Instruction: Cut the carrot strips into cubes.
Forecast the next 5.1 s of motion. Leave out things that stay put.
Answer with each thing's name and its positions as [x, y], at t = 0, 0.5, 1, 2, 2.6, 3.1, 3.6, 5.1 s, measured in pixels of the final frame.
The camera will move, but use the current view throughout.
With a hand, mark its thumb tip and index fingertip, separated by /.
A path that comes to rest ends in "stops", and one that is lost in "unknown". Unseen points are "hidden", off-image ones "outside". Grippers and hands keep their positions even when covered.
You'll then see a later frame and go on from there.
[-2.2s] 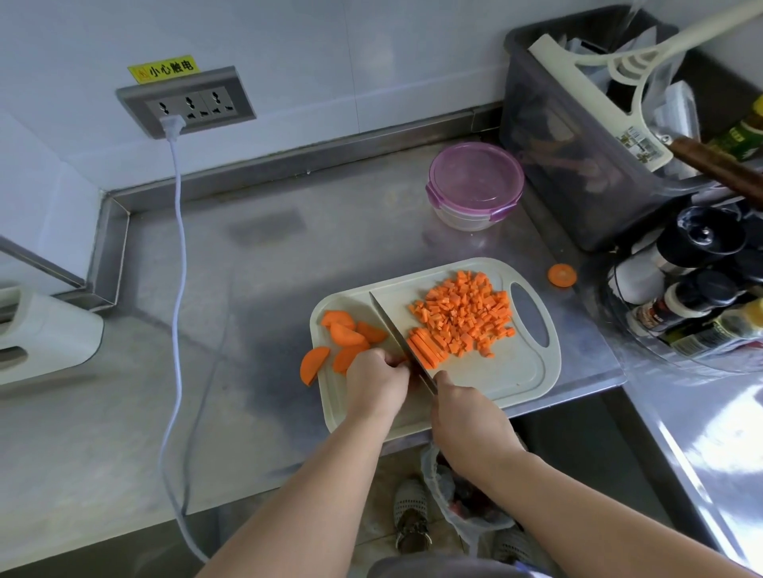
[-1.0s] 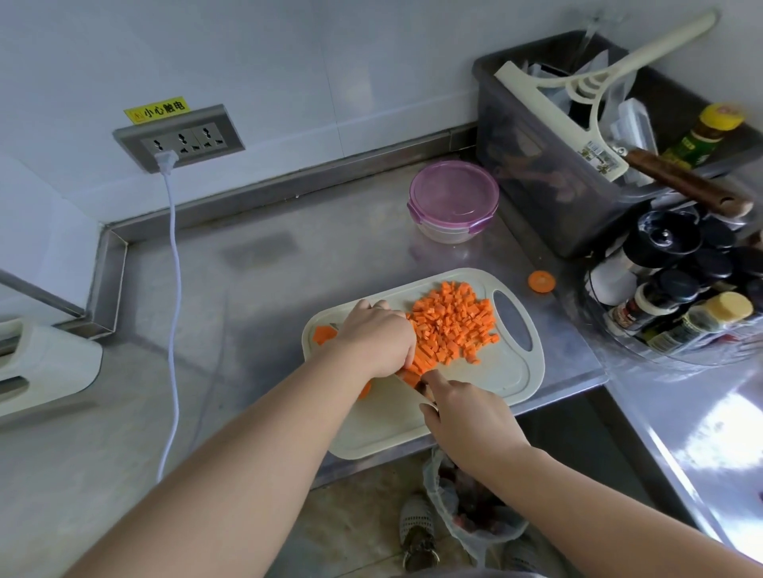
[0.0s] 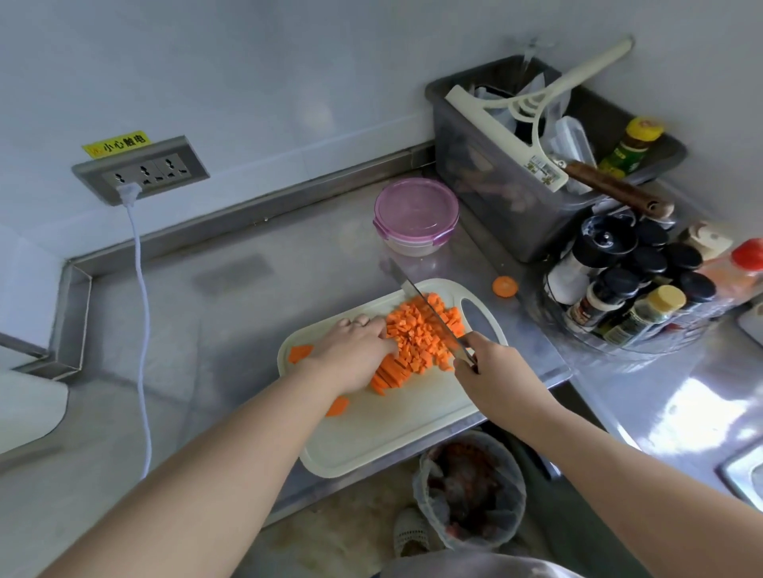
kitchen knife: [444, 330] [447, 328] [442, 328] [406, 364] [419, 366] [424, 362] [420, 363] [419, 369]
bunch of carrot strips: [389, 373] [388, 374] [381, 382] [374, 393] [371, 392] [370, 393] [371, 392] [402, 380]
left hand: [382, 350]/[404, 342] [377, 353]/[399, 352] [376, 392]/[388, 358] [371, 429]/[363, 410] [373, 429]/[369, 412] [374, 430]/[368, 420] [380, 420]/[371, 411] [404, 378]/[393, 369]
right hand: [460, 354]/[454, 345] [463, 350]/[457, 337] [459, 352]/[453, 342] [432, 387]/[427, 385] [445, 388]/[438, 387] stops

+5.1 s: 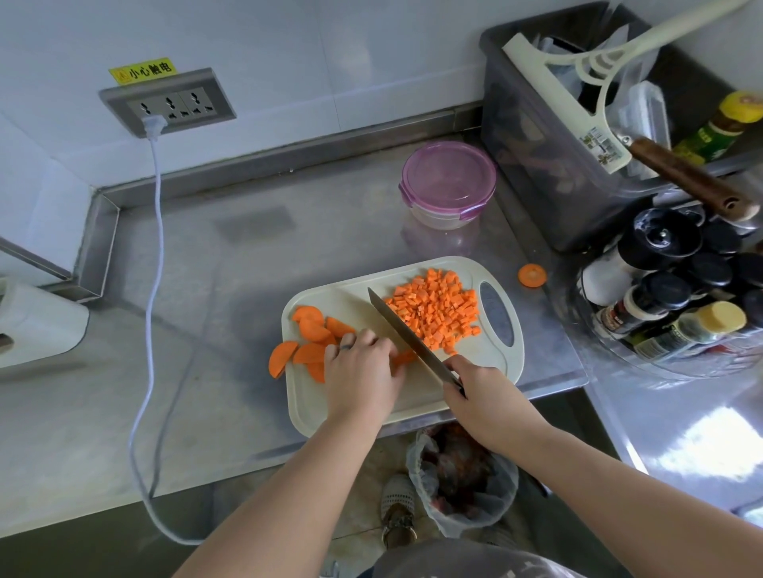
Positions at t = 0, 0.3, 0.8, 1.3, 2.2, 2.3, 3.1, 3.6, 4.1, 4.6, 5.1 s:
kitchen knife: [421, 349] [419, 340] [414, 351] [414, 344] [409, 348] [409, 348] [408, 349] [430, 320] [433, 336] [444, 344] [430, 330]
bunch of carrot strips: [401, 358] [401, 354] [398, 353] [399, 352] [396, 351] [396, 350] [394, 353] [380, 358] [365, 363] stops
left hand: [403, 356]/[395, 344] [403, 346]/[392, 344] [402, 346]/[389, 351] [402, 344]/[391, 346] [397, 348]/[385, 345] [399, 349]/[383, 347] [397, 347]/[388, 349] [400, 332]/[399, 327] [311, 286]/[334, 269] [410, 300]/[434, 308] [340, 327]/[348, 308]
right hand: [447, 375]/[439, 368] [448, 368]/[440, 359] [444, 377]/[438, 373] [451, 375]/[442, 363] [443, 376]/[435, 369] [443, 376]/[435, 370] [450, 386]/[438, 369] [456, 344]/[455, 347] [466, 352]/[456, 321] [471, 347]/[458, 321] [453, 359]/[457, 381]

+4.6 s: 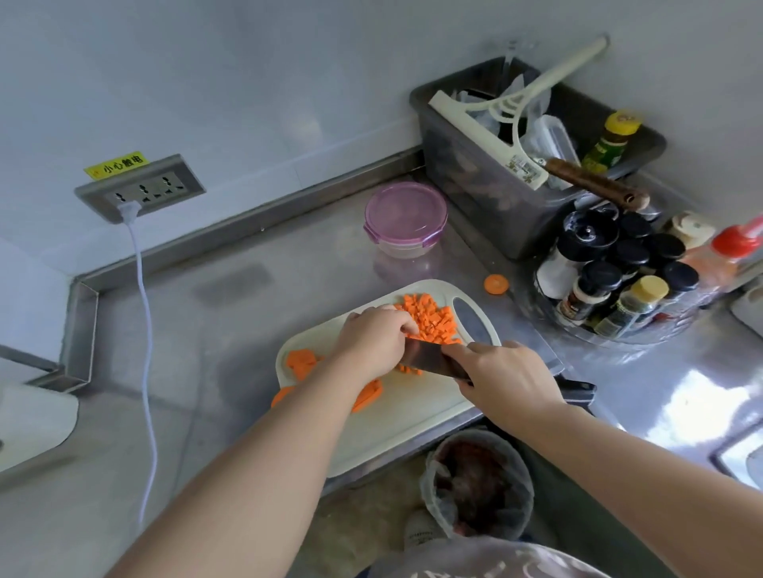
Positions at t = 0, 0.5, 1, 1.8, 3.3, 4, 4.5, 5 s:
kitchen knife: [432, 358] [417, 347] [391, 379] [396, 377] [395, 376] [395, 376] [393, 377] [385, 377]
left hand: [393, 324]/[416, 327] [334, 362]/[338, 343] [363, 390]/[353, 371] [356, 393]/[356, 365] [336, 377]/[340, 365] [368, 380]/[351, 355] [373, 382]/[363, 366] [372, 381]/[365, 370]
right hand: [455, 355]/[439, 335] [442, 370]/[449, 388] [417, 401]/[415, 404] [419, 402]/[414, 392] [419, 402]/[412, 389] [419, 402]/[411, 388] [416, 405]/[411, 391] [408, 400]/[404, 391]

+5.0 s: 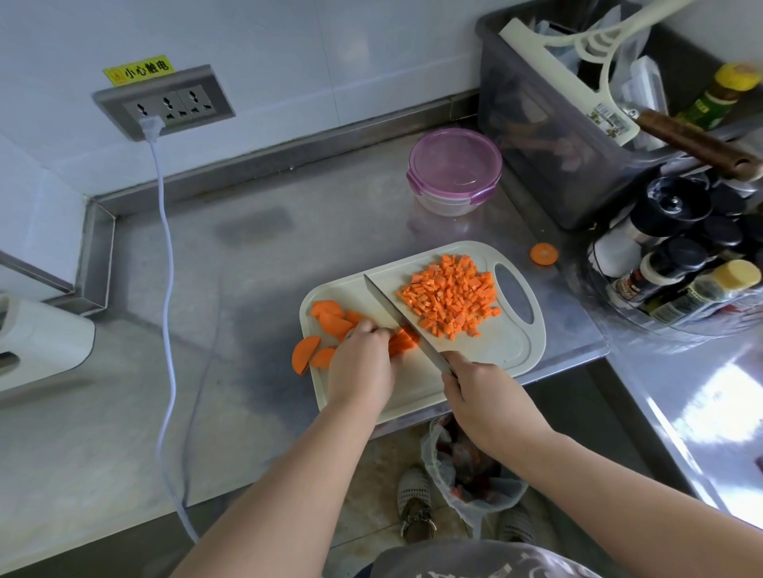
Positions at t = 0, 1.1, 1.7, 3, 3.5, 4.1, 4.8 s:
left hand: [401, 342]/[394, 329] [398, 339]/[391, 333] [399, 346]/[392, 339] [402, 355]/[394, 343] [392, 362]/[393, 352] [398, 357]/[397, 351] [396, 355]/[375, 323]

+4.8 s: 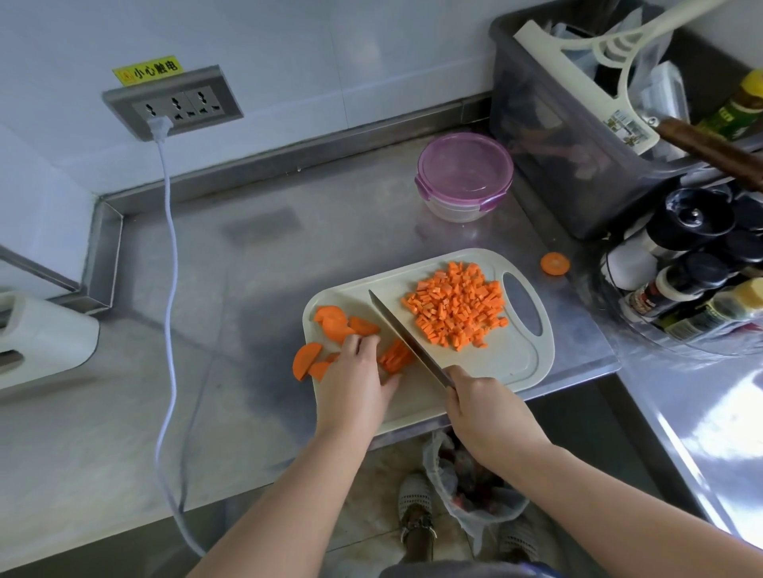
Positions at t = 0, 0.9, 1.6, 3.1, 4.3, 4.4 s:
kitchen knife: [417, 349] [432, 334] [427, 340] [420, 344] [428, 328] [432, 328]
bunch of carrot strips: [395, 355] [412, 340] [408, 340] [402, 344] stops
left hand: [398, 365]/[379, 331] [420, 339]/[403, 321] [412, 337]/[405, 332] [407, 339]/[397, 339] [411, 345]/[404, 338] [410, 349]/[405, 340]
right hand: [448, 382]/[440, 371] [461, 367]/[454, 358] [460, 379]/[452, 369] [453, 376]/[445, 370] [456, 359]/[459, 370] [460, 359]/[465, 373]

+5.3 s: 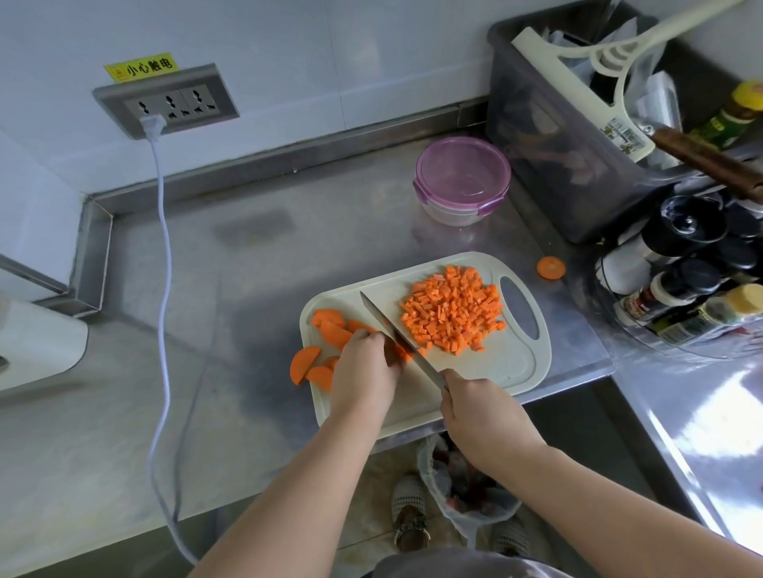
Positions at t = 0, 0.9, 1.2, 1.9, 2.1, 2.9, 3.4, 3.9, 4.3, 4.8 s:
kitchen knife: [412, 352] [441, 316] [468, 313] [493, 304] [488, 306] [479, 340] [430, 323] [418, 327] [422, 326] [427, 329]
half-moon carrot slice: [303, 364] [303, 364] [303, 364] [303, 364] [303, 364] [303, 364] [308, 353] [323, 358] [335, 363] [298, 363]
left hand: [398, 348]/[389, 340] [417, 338]/[411, 324] [398, 320]/[402, 294] [435, 352]/[453, 296] [417, 291]/[421, 281] [416, 286]/[437, 280] [313, 354]/[316, 344] [329, 376]/[322, 357] [338, 366]/[328, 356] [364, 361]/[346, 343]
right hand: [446, 388]/[436, 377] [466, 349]/[474, 369] [488, 343]/[495, 364] [509, 337]/[509, 356] [511, 328]/[506, 337] [505, 346]/[495, 315] [450, 346]/[463, 366] [438, 355]/[445, 373] [442, 355]/[448, 374] [446, 359]/[450, 375]

